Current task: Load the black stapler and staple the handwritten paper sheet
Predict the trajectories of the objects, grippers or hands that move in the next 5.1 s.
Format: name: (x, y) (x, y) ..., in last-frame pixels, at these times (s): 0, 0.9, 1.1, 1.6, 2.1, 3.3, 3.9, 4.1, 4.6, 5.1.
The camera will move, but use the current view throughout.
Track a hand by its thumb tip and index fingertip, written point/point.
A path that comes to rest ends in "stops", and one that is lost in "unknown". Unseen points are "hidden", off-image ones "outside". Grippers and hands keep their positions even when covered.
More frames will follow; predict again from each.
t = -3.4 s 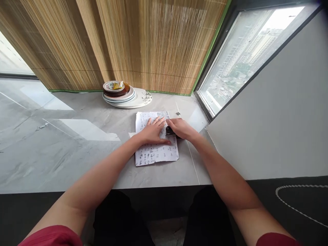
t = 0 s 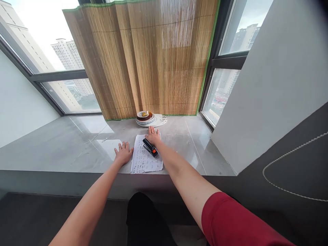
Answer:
black stapler with orange button: (150, 147) (150, 147) (150, 147) (150, 147) (172, 146) (171, 143) (169, 144) (171, 144) (169, 143) (174, 140)
handwritten paper sheet: (146, 156) (170, 152) stops
left hand: (132, 147)/(127, 142) (132, 147)/(127, 142) (133, 147)/(127, 142) (132, 147)/(127, 142) (134, 145)/(136, 141) (165, 151)/(164, 142) (166, 151)/(162, 140) (167, 152)/(162, 140) (156, 139)/(160, 137) (156, 139)/(158, 140)
right hand: (146, 134)/(149, 127) (177, 128)/(175, 127) (187, 137)/(185, 137) (181, 141)/(182, 139) (178, 147)/(179, 143) (182, 139)/(180, 142) (175, 147)/(174, 141) (177, 147)/(177, 143) (179, 146)/(174, 147) (180, 142)/(179, 141)

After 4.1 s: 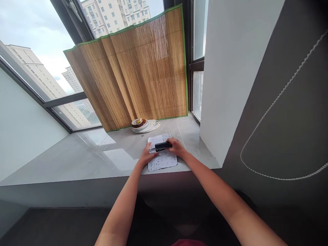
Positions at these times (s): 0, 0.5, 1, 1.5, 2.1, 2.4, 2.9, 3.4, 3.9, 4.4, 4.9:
left hand: (158, 154)/(153, 143) (147, 143)/(150, 141) (147, 143)/(149, 144) (157, 149)/(159, 150) (157, 148)/(159, 152) (157, 147)/(155, 153) (153, 150)/(152, 144) (153, 151)/(152, 145) (145, 139)/(145, 135) (143, 149)/(147, 148) (143, 145)/(147, 145)
right hand: (167, 148)/(166, 145) (166, 147)/(162, 149) (168, 144)/(167, 142) (162, 147)/(161, 142) (163, 149)/(159, 151) (185, 138)/(182, 139) (181, 135)/(177, 131) (182, 135)/(178, 132) (183, 135)/(179, 132) (177, 134)/(176, 134) (167, 152)/(162, 142)

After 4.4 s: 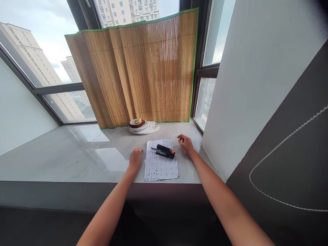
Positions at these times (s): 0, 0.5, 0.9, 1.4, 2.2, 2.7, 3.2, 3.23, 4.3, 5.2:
black stapler with orange button: (165, 152) (164, 150) (165, 150) (165, 149) (166, 150) (170, 146) (165, 151) (165, 150) (186, 150) (176, 153)
left hand: (140, 152)/(144, 151) (141, 148)/(144, 148) (140, 148)/(144, 147) (151, 146)/(152, 143) (157, 151)/(159, 151) (157, 150)/(159, 150) (157, 152)/(156, 150) (156, 151)/(156, 150) (160, 155)/(161, 151) (163, 162)/(170, 161)
right hand: (179, 140)/(177, 139) (166, 158)/(162, 147) (167, 152)/(164, 147) (167, 152)/(164, 147) (167, 152)/(164, 147) (172, 146)/(170, 141) (166, 152)/(163, 146) (165, 152)/(162, 146) (189, 152)/(186, 146) (181, 155)/(172, 150)

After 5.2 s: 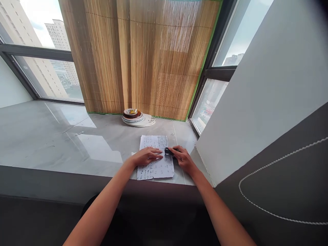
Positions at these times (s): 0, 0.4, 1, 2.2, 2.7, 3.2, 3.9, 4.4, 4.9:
black stapler with orange button: (170, 152) (168, 152) (168, 152) (178, 146) (155, 145) (153, 152) stops
handwritten paper sheet: (155, 162) (155, 162) (155, 163) (155, 159) (155, 159) (155, 159) (141, 163) (129, 163) (152, 161)
left hand: (156, 159)/(164, 159) (154, 159)/(164, 159) (154, 160)/(164, 159) (113, 143)/(109, 137) (110, 145)/(105, 141) (109, 145)/(105, 141) (109, 146)/(105, 142) (107, 145)/(105, 142) (127, 148)/(133, 144)
right hand: (175, 154)/(167, 148) (175, 154)/(165, 148) (175, 155)/(164, 149) (178, 149)/(180, 146) (156, 152)/(157, 146) (175, 139)/(175, 138) (144, 138)/(148, 133) (136, 138)/(141, 131) (157, 138)/(161, 133)

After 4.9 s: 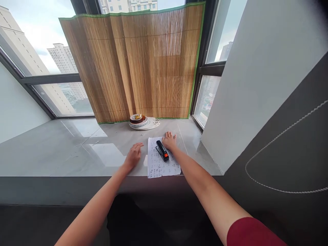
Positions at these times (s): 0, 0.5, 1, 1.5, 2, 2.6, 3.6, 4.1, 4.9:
black stapler with orange button: (162, 151) (162, 151) (162, 151) (162, 151) (162, 151) (163, 147) (164, 144) (164, 142) (161, 145)
left hand: (138, 149)/(143, 145) (154, 151)/(154, 145) (154, 152)/(155, 146) (154, 152)/(154, 146) (154, 151)/(155, 146) (158, 153)/(155, 146) (157, 153)/(152, 143) (157, 153)/(151, 142) (150, 145)/(153, 142)
right hand: (163, 137)/(167, 132) (165, 144)/(163, 137) (169, 149)/(166, 143) (174, 146)/(172, 147) (175, 145)/(173, 145) (167, 148)/(165, 144) (174, 138)/(175, 147) (166, 145)/(166, 142) (168, 146)/(163, 147)

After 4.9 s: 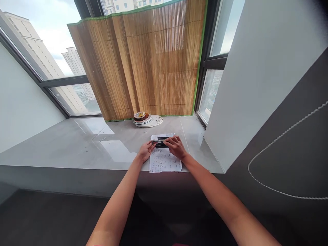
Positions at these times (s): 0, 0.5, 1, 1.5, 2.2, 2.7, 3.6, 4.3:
left hand: (152, 143)/(154, 139) (161, 147)/(161, 146) (161, 149)/(160, 147) (157, 142)/(159, 144) (151, 140)/(152, 145) (148, 137)/(147, 132) (152, 140)/(155, 136) (152, 140)/(156, 138)
right hand: (169, 143)/(164, 144) (167, 143)/(167, 139) (162, 151)/(159, 150) (184, 133)/(182, 134) (184, 136)/(181, 133) (184, 136)/(181, 132) (177, 135)/(175, 137) (178, 136)/(178, 139)

